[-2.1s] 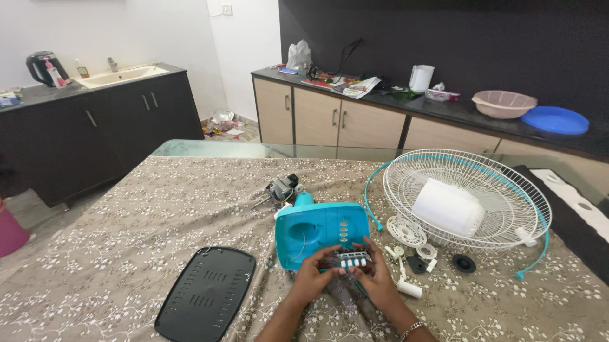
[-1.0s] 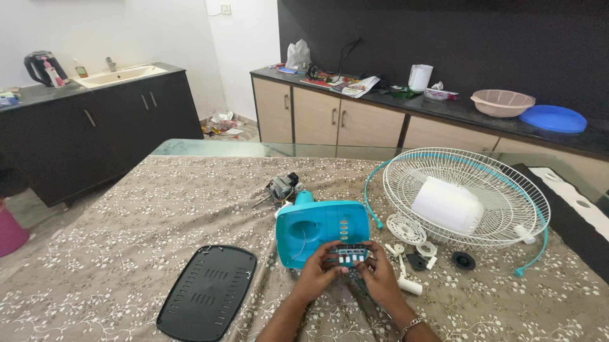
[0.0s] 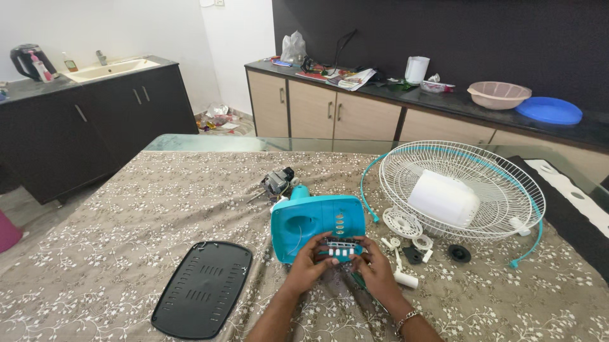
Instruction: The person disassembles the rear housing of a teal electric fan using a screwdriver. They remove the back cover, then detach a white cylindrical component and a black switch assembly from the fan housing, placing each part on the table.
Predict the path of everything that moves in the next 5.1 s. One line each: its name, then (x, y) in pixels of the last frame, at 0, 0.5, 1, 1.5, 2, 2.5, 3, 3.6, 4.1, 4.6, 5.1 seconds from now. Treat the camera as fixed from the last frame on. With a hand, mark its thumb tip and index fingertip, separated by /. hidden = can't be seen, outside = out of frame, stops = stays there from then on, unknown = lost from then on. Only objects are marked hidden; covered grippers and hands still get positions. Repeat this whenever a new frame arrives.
black switch assembly with white buttons: (342, 248) (342, 248) (345, 245) (343, 244) (339, 250) (328, 249) (323, 241) (316, 237) stops
green-handled screwdriver: (364, 288) (364, 288) (364, 288) (365, 287) (365, 287) (365, 286) (362, 232) (358, 240) (354, 244) (347, 246) (347, 248)
left hand: (336, 262)/(330, 233) (332, 261)/(332, 238) (335, 262)/(332, 235) (332, 254)/(329, 242) (334, 255)/(330, 240) (313, 238)/(327, 229) (313, 235)/(319, 225) (308, 236)/(310, 225) (308, 236)/(309, 226) (310, 239)/(311, 225) (313, 239)/(315, 224)
right hand: (353, 258)/(355, 240) (348, 263)/(357, 229) (353, 253)/(351, 250) (338, 271)/(354, 240) (346, 261)/(346, 255) (356, 290)/(362, 276) (374, 226)/(368, 221) (362, 240)/(367, 230) (358, 246)/(365, 237) (351, 252)/(359, 241) (350, 256)/(357, 245)

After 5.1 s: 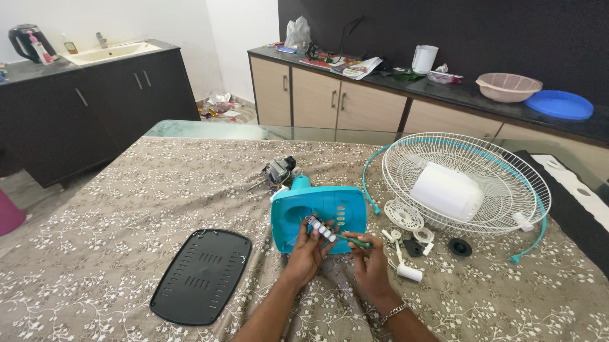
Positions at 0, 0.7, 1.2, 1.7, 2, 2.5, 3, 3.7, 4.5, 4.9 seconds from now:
black switch assembly with white buttons: (320, 228) (322, 229) (326, 231) (331, 234) (331, 235) (329, 234) (331, 235) (333, 238) stops
left hand: (314, 229)/(317, 215) (317, 229)/(320, 215) (321, 231)/(323, 219) (325, 233)/(331, 220) (325, 232)/(331, 220) (323, 231)/(330, 218) (325, 234)/(331, 219) (328, 237)/(332, 223) stops
right hand: (351, 247)/(359, 236) (347, 251)/(353, 235) (336, 255)/(342, 236) (342, 255)/(345, 242) (342, 255)/(346, 235) (347, 252)/(351, 235) (356, 247)/(363, 235) (344, 249)/(350, 235) stops

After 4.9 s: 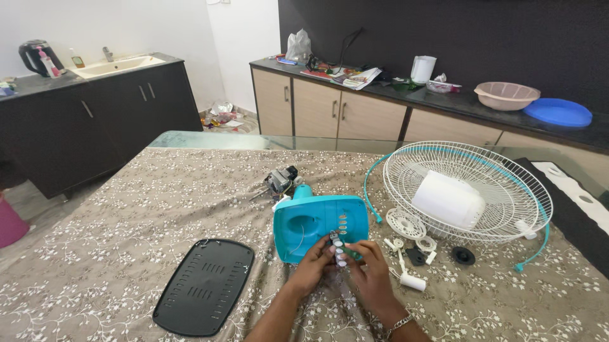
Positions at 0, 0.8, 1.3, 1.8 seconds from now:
right hand: (347, 257)/(348, 244) (359, 259)/(363, 246) (353, 258)/(356, 247) (348, 259)/(350, 246)

